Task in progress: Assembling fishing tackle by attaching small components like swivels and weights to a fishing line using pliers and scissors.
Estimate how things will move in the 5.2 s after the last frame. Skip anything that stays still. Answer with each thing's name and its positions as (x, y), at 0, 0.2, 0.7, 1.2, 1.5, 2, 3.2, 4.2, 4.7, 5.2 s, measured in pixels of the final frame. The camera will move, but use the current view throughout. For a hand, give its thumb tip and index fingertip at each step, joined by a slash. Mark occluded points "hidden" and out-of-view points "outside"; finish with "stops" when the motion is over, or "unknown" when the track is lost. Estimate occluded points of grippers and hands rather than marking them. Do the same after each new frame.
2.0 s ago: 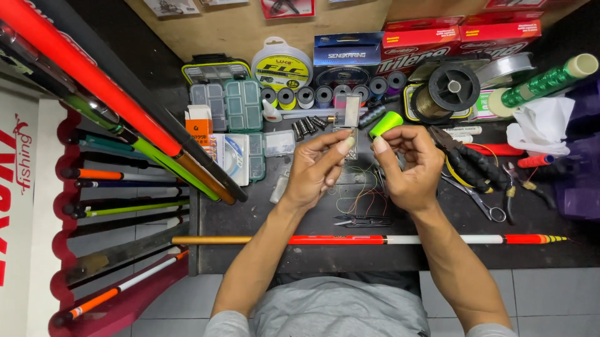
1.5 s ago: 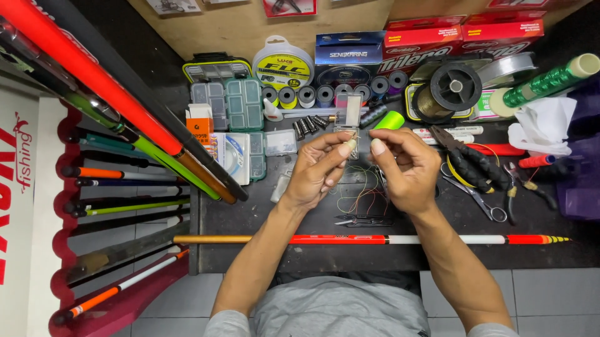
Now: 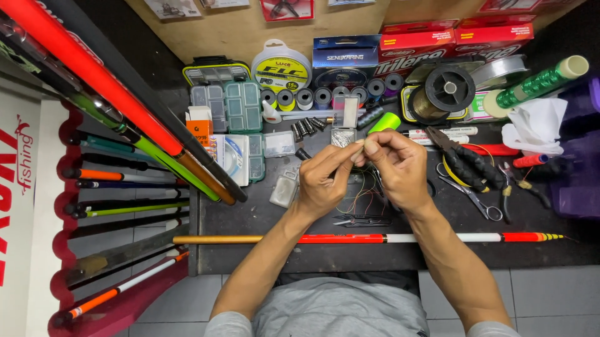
rusty pliers with black handles: (457, 157) (457, 157) (457, 157) (458, 163) (469, 164) (440, 238) (428, 242) (423, 246) (424, 248) (418, 268)
small metal swivel: (363, 142) (359, 140) (355, 138) (364, 142) (356, 162) (362, 207) (375, 211) (373, 220) stops
left hand: (353, 153)/(363, 141) (350, 149)/(357, 137) (351, 153)/(352, 139) (360, 159)/(361, 144) (353, 179)/(353, 165) (356, 215)/(354, 210) (356, 210)/(367, 214) (358, 226)/(362, 230) stops
right hand: (365, 143)/(361, 144) (364, 142)/(360, 143) (441, 152)/(446, 138) (447, 172)/(467, 147) (469, 165)/(483, 150) (427, 231)/(460, 237) (447, 223)/(480, 251) (429, 231)/(460, 251) (432, 226)/(466, 255) (407, 258)/(436, 265)

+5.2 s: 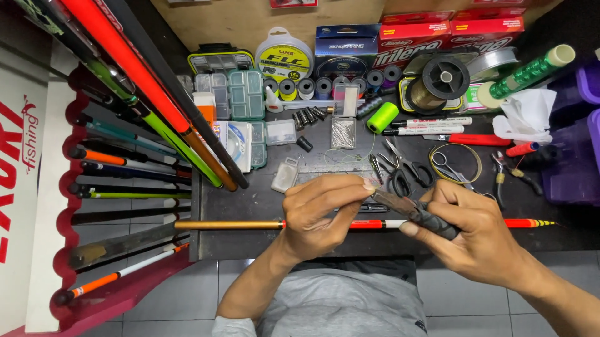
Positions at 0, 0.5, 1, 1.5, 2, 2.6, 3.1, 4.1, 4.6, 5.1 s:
rusty pliers with black handles: (418, 214) (418, 212) (425, 208) (413, 203) (391, 212) (398, 223) (386, 201) (413, 208) (404, 210) (410, 207)
small translucent plastic case with hang tab: (285, 175) (285, 175) (285, 175) (295, 170) (325, 195) (356, 211) (332, 200) (298, 186) stops
small metal swivel: (374, 191) (378, 190) hidden hidden hidden hidden hidden (382, 182) (377, 182) (367, 195)
left hand: (361, 190)/(367, 191) (365, 190)/(372, 191) (361, 184)/(374, 175) (307, 174)/(285, 152) (326, 181)/(342, 162) (352, 194)/(370, 195) (350, 174)/(343, 158) (379, 192)/(377, 177) (370, 183)/(371, 178) (362, 195)/(363, 190)
right hand: (406, 226)/(433, 233) (404, 222)/(438, 224) (436, 215)/(421, 209) (420, 207)/(412, 205) (390, 213)/(391, 215) (399, 229)/(397, 223) (387, 203)/(394, 216) (399, 219)/(435, 237) (395, 224)/(418, 243) (401, 205)/(437, 230)

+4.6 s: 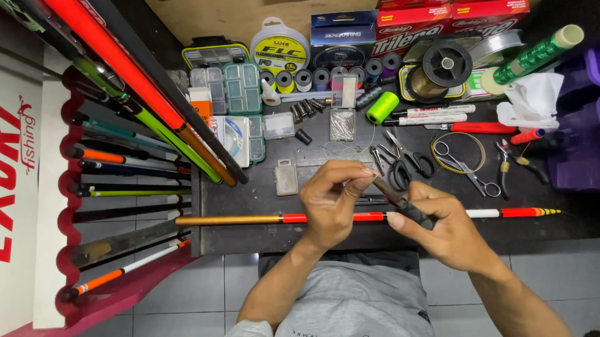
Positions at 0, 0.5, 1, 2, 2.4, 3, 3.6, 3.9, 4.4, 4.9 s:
rusty pliers with black handles: (403, 203) (410, 201) (410, 201) (428, 207) (430, 209) (443, 162) (444, 132) (443, 133) (445, 129) (449, 133)
thin pale pin: (338, 191) (338, 191) (338, 191) (338, 191) (338, 191) (338, 191) (340, 172) (341, 162) (342, 146) (326, 88)
small metal swivel: (374, 176) (365, 189) (366, 188) (302, 137) hidden hidden hidden hidden hidden hidden
left hand: (366, 177)/(368, 172) (358, 189)/(359, 185) (360, 191)/(362, 186) (298, 140)/(301, 137) (293, 147)/(299, 149) (335, 167)/(333, 159) (333, 187)/(354, 182) (332, 186)/(358, 174) (333, 156)/(345, 129) (328, 99)/(330, 92)
right hand: (393, 218)/(418, 236) (400, 199)/(437, 223) (400, 206)/(439, 222) (411, 220)/(426, 216) (413, 222)/(431, 220) (432, 169)/(453, 173) (439, 146)/(454, 139) (439, 146)/(454, 139) (442, 136)/(454, 133) (343, 134)/(340, 123)

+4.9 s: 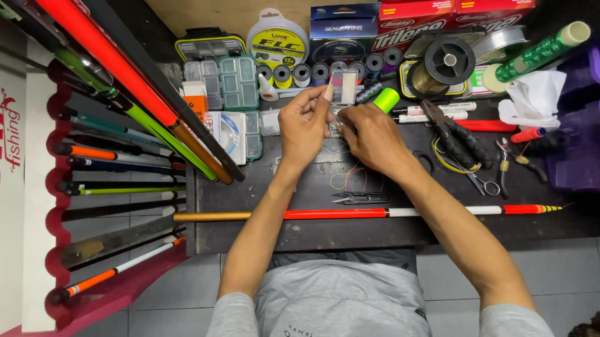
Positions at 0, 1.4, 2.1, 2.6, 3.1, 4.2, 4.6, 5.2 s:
thin pale pin: (331, 84) (341, 83) (339, 81) (340, 81) (347, 79) hidden hidden hidden
small metal swivel: hidden (346, 105) (346, 104) (347, 104) (357, 96) (365, 97) (366, 98) (356, 98)
left hand: (330, 95)/(332, 87) (336, 102)/(340, 94) (334, 101)/(339, 94) (335, 101)/(340, 95) (348, 102)/(353, 89) (359, 110)/(367, 96) (356, 112)/(368, 97) (345, 113)/(352, 98)
right hand: (344, 130)/(341, 119) (351, 116)/(350, 103) (349, 117)/(352, 100) (351, 116)/(353, 101) (369, 99)/(368, 91) (371, 102)/(380, 86) (371, 104)/(382, 89) (380, 103)/(386, 90)

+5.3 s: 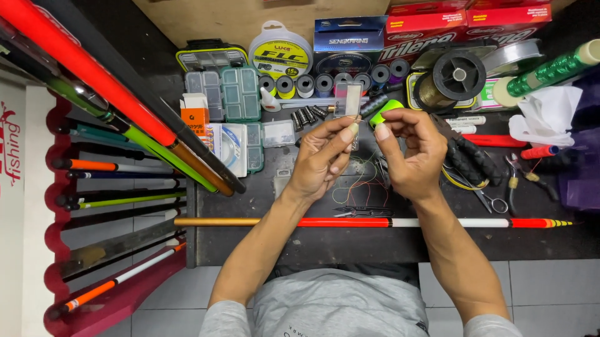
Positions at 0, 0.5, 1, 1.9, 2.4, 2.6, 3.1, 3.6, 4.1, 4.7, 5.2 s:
rusty pliers with black handles: (466, 153) (466, 153) (466, 153) (466, 153) (466, 153) (462, 152) (455, 150) (465, 166) (422, 240) (422, 241) (423, 247)
small metal swivel: (359, 118) (364, 122) (367, 132) (368, 128) (363, 124) (360, 123) (341, 134) (324, 172) (368, 223) (372, 223) (373, 229)
left hand: (349, 134)/(354, 119) (353, 139)/(358, 125) (359, 143)/(372, 133) (357, 139)/(368, 125) (355, 138)/(360, 123) (356, 139)/(359, 124) (338, 156)/(337, 140) (325, 192)/(322, 177) (359, 231)/(359, 224) (361, 234)/(361, 228) (357, 238)/(363, 232)
right hand: (381, 125)/(388, 112) (380, 131)/(373, 118) (370, 134)/(367, 122) (372, 126)/(367, 130) (384, 126)/(381, 125) (423, 128)/(422, 126) (446, 160)/(467, 140) (455, 170)/(475, 151) (411, 257)/(452, 260) (412, 258)/(452, 260) (413, 265)/(458, 267)

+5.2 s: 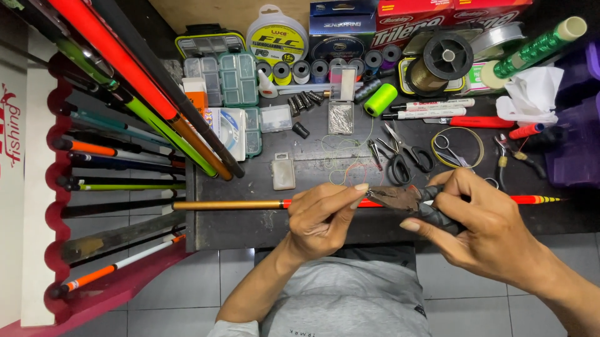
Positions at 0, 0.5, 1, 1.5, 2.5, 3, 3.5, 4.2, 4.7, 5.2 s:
rusty pliers with black handles: (417, 203) (418, 202) (416, 204) (432, 203) (423, 219) (422, 208) (422, 213) (425, 206) (417, 211) (418, 227)
small metal swivel: (369, 189) (370, 188) (368, 189) (377, 189) (377, 192) (374, 197) (376, 196) (370, 191) (371, 194) (376, 199)
left hand: (354, 197)/(360, 189) (355, 197)/(361, 187) (353, 197)/(359, 189) (363, 188)/(370, 187) (365, 193)/(372, 198) (363, 197)/(369, 197) (362, 198)/(371, 198) (363, 196)/(364, 193) (360, 196)/(367, 194) (362, 198)/(372, 203)
right hand: (408, 223)/(451, 222) (408, 222)/(448, 222) (408, 226)/(451, 225) (444, 199)/(482, 231) (414, 236)/(444, 241) (408, 224)/(453, 229) (409, 228)/(445, 227) (428, 201)/(467, 232) (408, 229)/(436, 233) (410, 242)/(447, 246)

